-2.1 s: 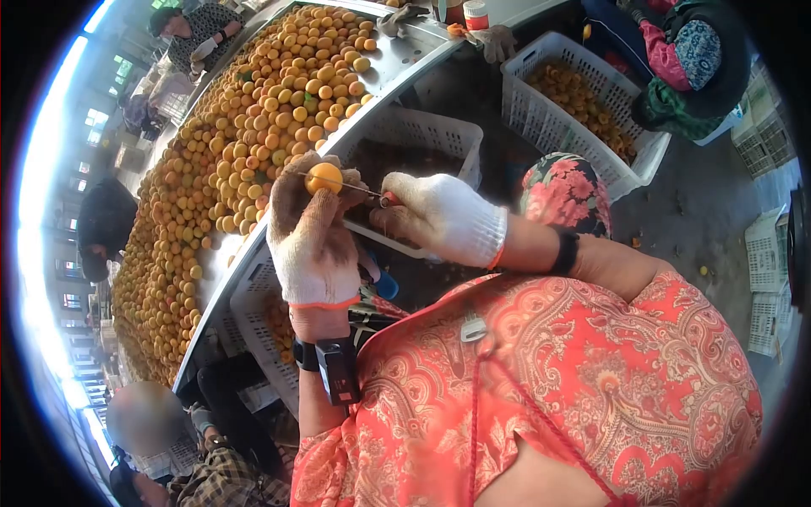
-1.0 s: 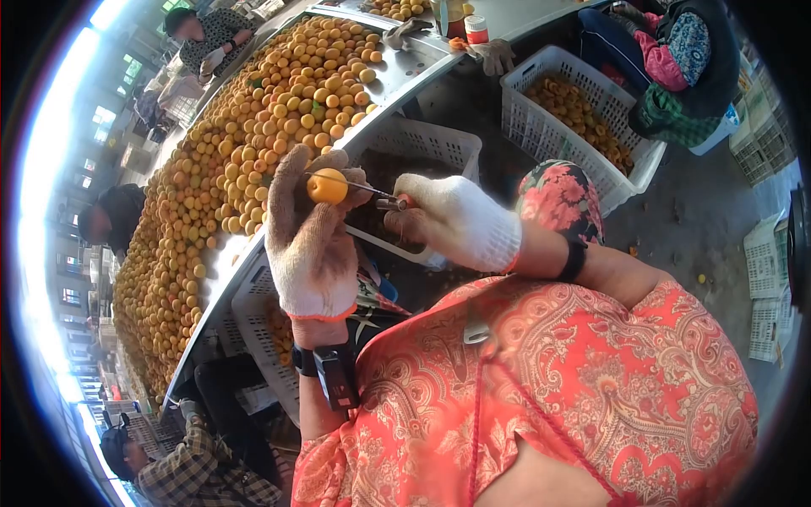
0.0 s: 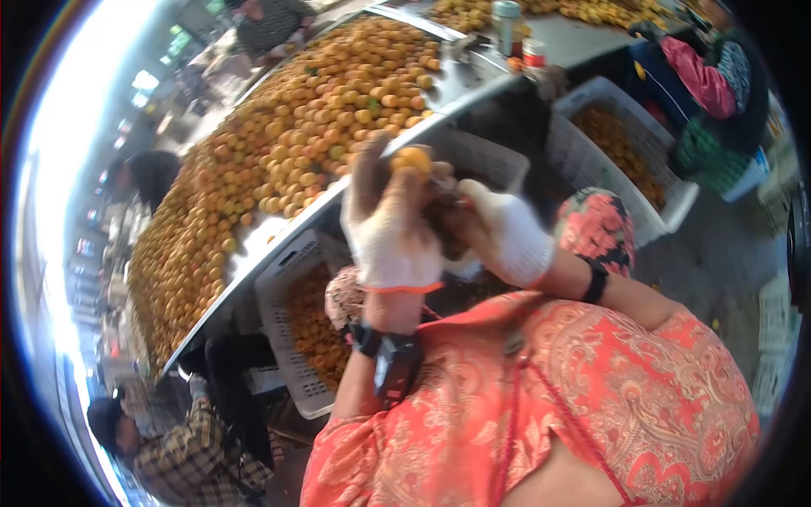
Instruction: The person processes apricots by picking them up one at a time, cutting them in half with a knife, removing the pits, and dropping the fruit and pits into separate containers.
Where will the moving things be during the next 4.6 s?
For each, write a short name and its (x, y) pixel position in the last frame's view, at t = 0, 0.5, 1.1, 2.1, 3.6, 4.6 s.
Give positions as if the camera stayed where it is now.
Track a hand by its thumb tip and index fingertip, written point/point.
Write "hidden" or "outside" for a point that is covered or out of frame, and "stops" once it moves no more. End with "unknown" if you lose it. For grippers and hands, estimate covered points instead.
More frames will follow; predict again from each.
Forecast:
red-handled knife: (450, 194) hidden hidden (449, 138) (465, 139) (463, 156)
apricot: (411, 162) (417, 164) (422, 164) hidden hidden (380, 219)
left hand: (407, 169)/(391, 140) (404, 164)/(428, 158) (403, 159)/(427, 158) (454, 178)/(463, 164) (460, 190)/(469, 197) (365, 212)/(370, 208)
right hand: (447, 217)/(460, 206) (454, 206)/(453, 188) (446, 203)/(447, 194) (441, 167)/(453, 175) (458, 179)/(460, 179) (459, 188)/(460, 172)

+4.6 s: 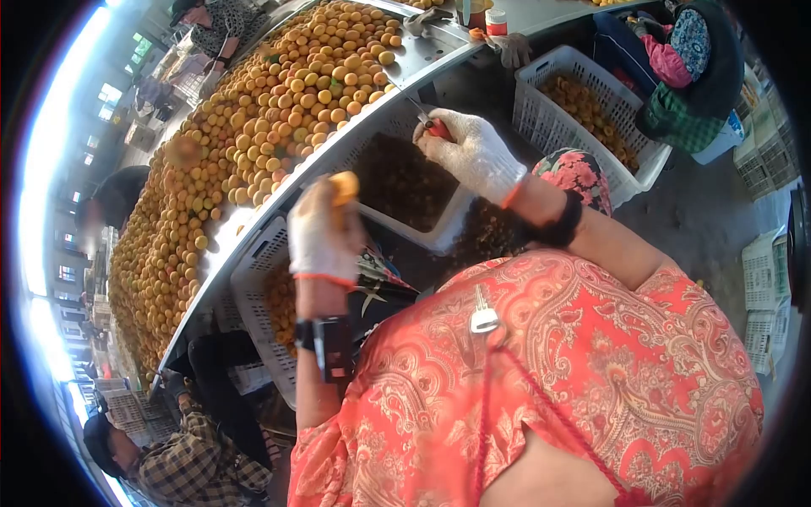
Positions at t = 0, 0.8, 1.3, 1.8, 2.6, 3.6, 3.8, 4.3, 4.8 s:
red-handled knife: (423, 117) (434, 135) (433, 135) (425, 115) (410, 136) (405, 140) (408, 151) (414, 137) (418, 132)
apricot: hidden hidden hidden (325, 101) (379, 120) (384, 116) (384, 130) (399, 118) (403, 116)
left hand: (327, 181)/(332, 178) (320, 133)/(319, 130) (334, 129)/(329, 127) (314, 101)/(322, 89) (375, 123)/(372, 105) (373, 116)/(383, 106) (360, 118)/(383, 112) (383, 114)/(401, 114) (389, 106)/(410, 112)
right hand: (422, 148)/(422, 133) (439, 153)/(442, 148) (438, 153)/(441, 149) (430, 134)/(436, 137) (419, 159)/(428, 151) (408, 160)/(419, 151) (410, 168)/(419, 157) (417, 150)/(417, 135) (419, 152)/(429, 147)

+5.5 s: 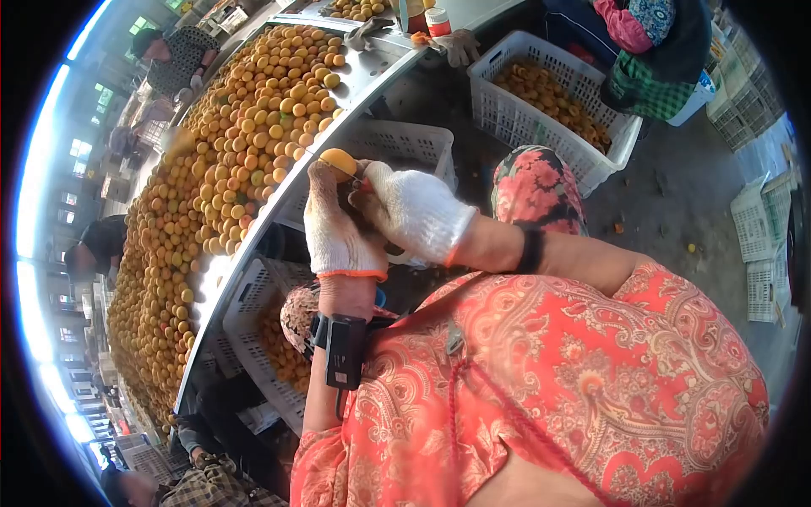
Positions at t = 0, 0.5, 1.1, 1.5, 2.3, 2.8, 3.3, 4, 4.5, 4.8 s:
red-handled knife: (357, 181) (355, 153) (312, 148) (311, 150) (301, 190) (295, 221) (276, 201) (314, 199) (324, 237) (336, 215)
apricot: (337, 164) (309, 182) hidden hidden hidden hidden hidden hidden hidden hidden
left hand: (313, 164)/(345, 159) (295, 181)/(321, 175) (327, 195)/(331, 167) (312, 192)/(332, 180) (313, 205)/(362, 188) (308, 223)/(346, 192) (296, 225)/(336, 188) (320, 214)/(360, 194) (339, 227)/(391, 224) (357, 211)/(401, 225)
right hand: (357, 200)/(365, 179) (352, 183)/(363, 175) (310, 176)/(331, 186) (312, 176)/(335, 180) (311, 212)/(328, 196) (316, 238)/(324, 221) (301, 217)/(312, 201) (335, 227)/(343, 206) (352, 242)/(356, 232) (360, 227)/(370, 218)

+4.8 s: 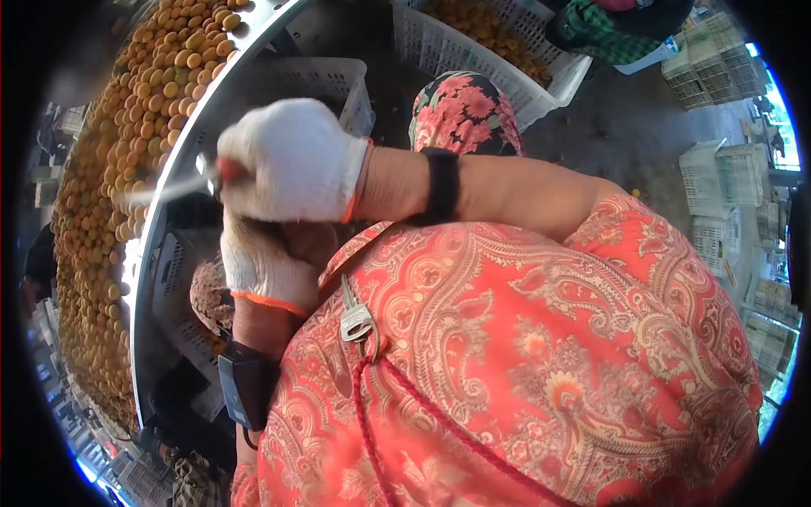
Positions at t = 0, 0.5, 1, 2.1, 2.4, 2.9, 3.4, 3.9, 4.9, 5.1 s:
red-handled knife: (200, 180) (204, 73) (217, 175) (206, 169) (207, 160) (217, 150) (228, 140) (222, 152) (202, 53) (193, 116)
apricot: hidden (227, 161) (176, 184) (157, 161) (168, 150) (186, 139) (198, 127) (177, 141) (164, 180) (203, 192)
left hand: (230, 168)/(284, 178) (232, 185)/(243, 156) (184, 206)/(179, 168) (150, 188)/(160, 140) (147, 177)/(178, 132) (172, 157)/(197, 121) (166, 144)/(206, 111) (155, 153)/(195, 126) (151, 165)/(178, 142) (160, 174)/(196, 136)
right hand: (229, 189)/(243, 175) (208, 115)/(226, 101) (255, 193)/(248, 179) (220, 200)/(239, 167) (228, 189)/(242, 151) (228, 177)/(240, 133) (241, 172)/(253, 140) (228, 170)/(244, 143) (184, 109)/(196, 118) (179, 149)/(191, 132)

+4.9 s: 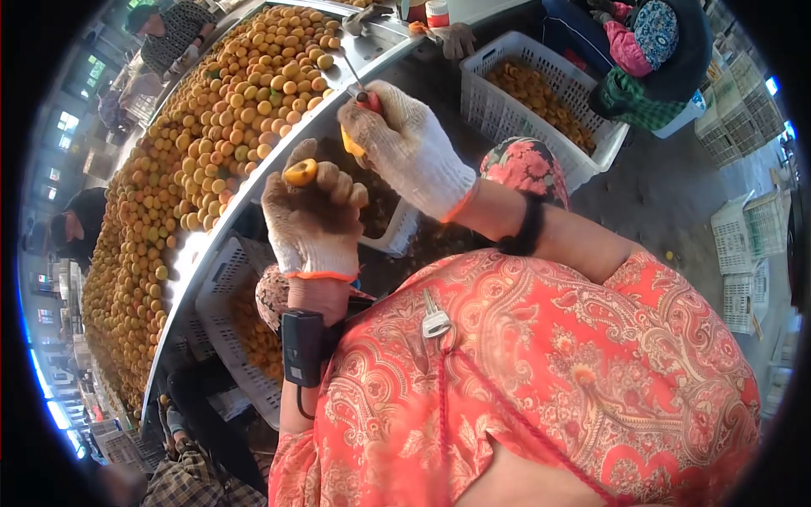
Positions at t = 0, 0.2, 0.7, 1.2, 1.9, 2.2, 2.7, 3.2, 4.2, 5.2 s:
red-handled knife: (359, 87) (339, 131) (408, 30) (406, 41) (357, 100) (318, 168) (305, 179) (383, 132) (386, 131) (337, 183)
apricot: (300, 172) (319, 195) (352, 196) (374, 209) (333, 191) (334, 210) (321, 240) (208, 307) hidden hidden
apricot: hidden hidden hidden hidden hidden hidden hidden hidden (264, 132) (295, 168)
left hand: (291, 156)/(320, 147) (284, 169)/(320, 149) (315, 169)/(353, 169) (342, 162)/(359, 169) (290, 166)/(338, 169) (299, 171)/(336, 181) (291, 195)/(314, 200) (192, 285)/(193, 288) (263, 130)/(265, 121) (305, 175)/(291, 156)
right hand: (339, 123)/(342, 133) (323, 152)/(332, 143) (357, 20)/(349, 72) (339, 45)/(347, 95) (344, 113)/(345, 103) (342, 184)/(333, 162) (314, 202)/(315, 187) (375, 150)/(387, 156) (381, 148)/(391, 153) (348, 205)/(365, 200)

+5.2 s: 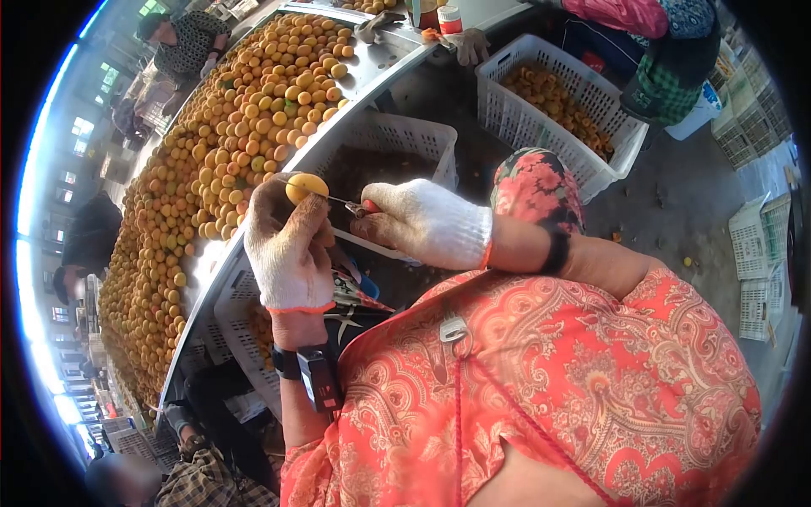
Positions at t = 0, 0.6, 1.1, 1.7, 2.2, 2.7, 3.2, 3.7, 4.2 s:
red-handled knife: (348, 204) (351, 202) (356, 194) (362, 196) (362, 191) (363, 194) (373, 145) (362, 150) (329, 158)
apricot: (307, 190) (320, 183) (322, 169) (329, 173) (339, 179) (343, 182) (342, 194) (390, 212) hidden
left hand: (316, 199)/(302, 178) (313, 184)/(306, 158) (315, 172)/(330, 159) (318, 174)/(335, 166) (309, 171)/(340, 170) (319, 171)/(345, 176) (317, 191)/(345, 186) (353, 172)/(394, 160) (330, 182)/(363, 155)
right hand: (360, 227)/(378, 221) (363, 226)/(376, 216) (357, 219)/(371, 209) (358, 219)/(369, 217) (361, 217)/(370, 210) (362, 212)/(375, 210) (369, 190)/(386, 180) (365, 181)/(382, 172) (339, 197)/(357, 181)

